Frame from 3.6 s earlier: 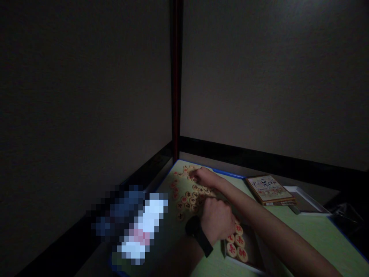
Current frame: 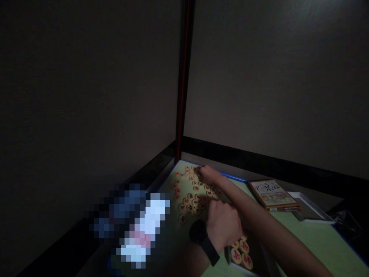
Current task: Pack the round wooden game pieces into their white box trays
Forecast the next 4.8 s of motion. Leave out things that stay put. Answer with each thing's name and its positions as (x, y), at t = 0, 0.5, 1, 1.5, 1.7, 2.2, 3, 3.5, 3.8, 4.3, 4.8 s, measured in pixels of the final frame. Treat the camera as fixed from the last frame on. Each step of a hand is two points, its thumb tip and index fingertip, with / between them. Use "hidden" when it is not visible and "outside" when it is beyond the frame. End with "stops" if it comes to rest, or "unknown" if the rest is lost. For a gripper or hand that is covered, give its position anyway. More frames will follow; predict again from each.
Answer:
round wooden piece with dark character: hidden (208, 170) (236, 195) (247, 228) (246, 227) (245, 226) hidden hidden hidden hidden hidden
round wooden piece with dark character: hidden hidden (229, 196) (231, 198) (228, 197) (235, 200) (255, 220) (245, 226) stops
left hand: (237, 218)/(233, 220) (219, 191)/(220, 192) (222, 187)/(231, 191) (231, 198)/(231, 195) (228, 197)/(230, 195) (236, 200)/(234, 196) (258, 224)/(249, 213) (224, 196)/(224, 201) (223, 195)/(223, 201) (225, 197)/(226, 203) (189, 179)/(191, 183)
right hand: (201, 177)/(198, 176) (209, 173)/(204, 170) (239, 201)/(232, 192) (253, 233)/(243, 228) (252, 234)/(242, 224) (249, 230)/(245, 224) (257, 225)/(250, 215) (249, 230)/(244, 226) (249, 229)/(244, 226) (249, 230)/(243, 224) (261, 229)/(246, 215)

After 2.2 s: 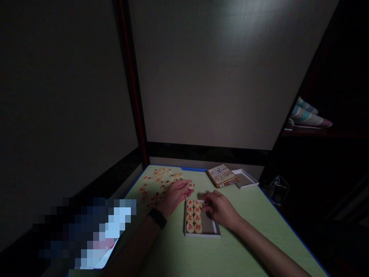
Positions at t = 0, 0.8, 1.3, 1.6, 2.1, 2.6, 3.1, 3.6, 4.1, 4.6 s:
round wooden piece with dark character: (191, 185) (202, 195) (203, 205) stops
left hand: (191, 185)/(192, 183) (201, 197)/(199, 191) (185, 186)/(186, 190) (185, 185)/(186, 191) (186, 186)/(187, 191) (155, 180)/(158, 183) (162, 184)/(167, 179) (164, 187)/(169, 182) (164, 183)/(165, 179) (166, 182)/(167, 179)
right hand: (205, 207)/(202, 203) (205, 199)/(201, 193) (204, 206)/(203, 205) (204, 206)/(203, 205) (204, 207)/(202, 205) (211, 202)/(203, 196) (215, 192)/(211, 194) stops

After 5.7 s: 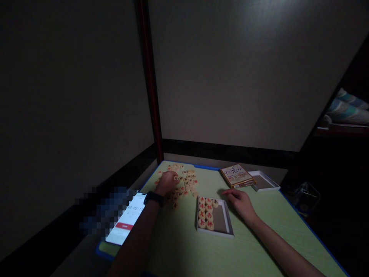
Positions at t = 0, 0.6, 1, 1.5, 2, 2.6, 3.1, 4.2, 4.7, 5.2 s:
round wooden piece with dark character: (175, 178) (177, 177) (178, 176) hidden hidden hidden hidden (229, 188) (226, 189) (222, 192)
round wooden piece with dark character: hidden hidden hidden hidden hidden hidden (192, 171) (213, 190) (206, 186) hidden
left hand: (176, 180)/(177, 179) (178, 184)/(177, 181) (178, 177)/(180, 178) (180, 178)/(183, 176) (179, 180)/(183, 177) (184, 173)/(185, 173) (191, 173)/(194, 170) (212, 192)/(219, 187) (210, 190)/(209, 186) (220, 190)/(219, 189)
right hand: (226, 194)/(220, 194) (226, 194)/(220, 195) (226, 195)/(221, 195) (226, 194)/(220, 195) (226, 195)/(220, 196) (226, 195)/(220, 196) (229, 190)/(223, 189) (226, 186)/(225, 183) (220, 192)/(222, 187) (219, 196)/(220, 192)

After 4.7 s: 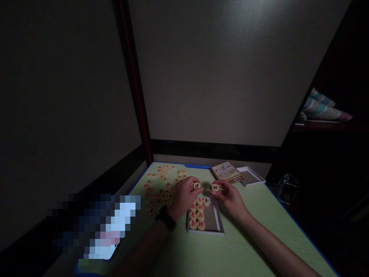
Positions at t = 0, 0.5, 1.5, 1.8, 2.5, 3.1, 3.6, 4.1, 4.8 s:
round wooden piece with dark character: (216, 187) (212, 191) (191, 179) (196, 182) hidden hidden hidden hidden hidden
round wooden piece with dark character: (197, 185) hidden hidden hidden hidden hidden hidden hidden (187, 174)
round wooden piece with dark character: hidden hidden hidden hidden hidden hidden (164, 164) (158, 166) (196, 176)
left hand: (201, 189)/(200, 185) (210, 188)/(209, 187) (154, 168)/(155, 165) (155, 168)/(157, 167) (160, 170)/(162, 175) (183, 186)/(184, 185) (186, 190)/(187, 193) unknown
right hand: (210, 191)/(212, 185) (209, 195)/(210, 190) (193, 182)/(190, 181) (195, 185)/(196, 184) unknown

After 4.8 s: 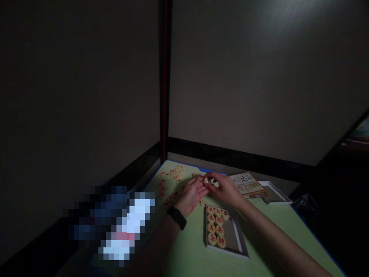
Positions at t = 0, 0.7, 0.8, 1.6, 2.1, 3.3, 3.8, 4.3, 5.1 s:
round wooden piece with dark character: (206, 181) (213, 193) (213, 193) (215, 194) (226, 206) (231, 215) stops
round wooden piece with dark character: (216, 184) (230, 216) (231, 218) (231, 216) hidden hidden hidden hidden hidden
left hand: (202, 177)/(205, 178) (215, 187)/(214, 190) (214, 187)/(214, 190) (217, 190)/(216, 191) (230, 201)/(225, 201) (216, 198)/(218, 200) (212, 196)/(215, 197) (172, 175)/(175, 175) (174, 194)/(176, 192)
right hand: (206, 183)/(203, 180) (237, 221)/(231, 216) (235, 220)/(232, 222) (233, 220)/(230, 214) (228, 213)/(225, 203) (233, 218)/(230, 217) (232, 220)/(228, 215) (235, 223)/(227, 207) (242, 204)/(235, 203)

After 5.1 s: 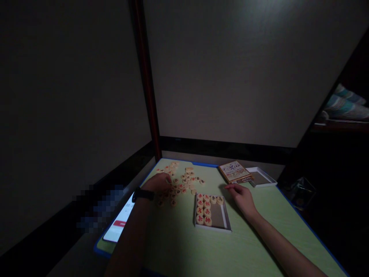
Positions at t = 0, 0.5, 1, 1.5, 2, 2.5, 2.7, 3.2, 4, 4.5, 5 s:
round wooden game piece: hidden hidden hidden hidden hidden hidden hidden hidden (191, 174) (214, 192) (218, 191)
left hand: (168, 187)/(170, 185) (167, 188)/(170, 185) (170, 182)/(170, 180) (181, 178)/(184, 178) (175, 196)/(178, 190) unknown
right hand: (229, 189)/(224, 189) (228, 188)/(223, 189) (228, 189)/(223, 189) (228, 189)/(223, 190) (228, 189)/(223, 190) (228, 189)/(223, 190) (228, 189)/(223, 190) (227, 190)/(222, 190) (227, 187)/(223, 184) (217, 196)/(212, 188) (220, 194)/(216, 186)

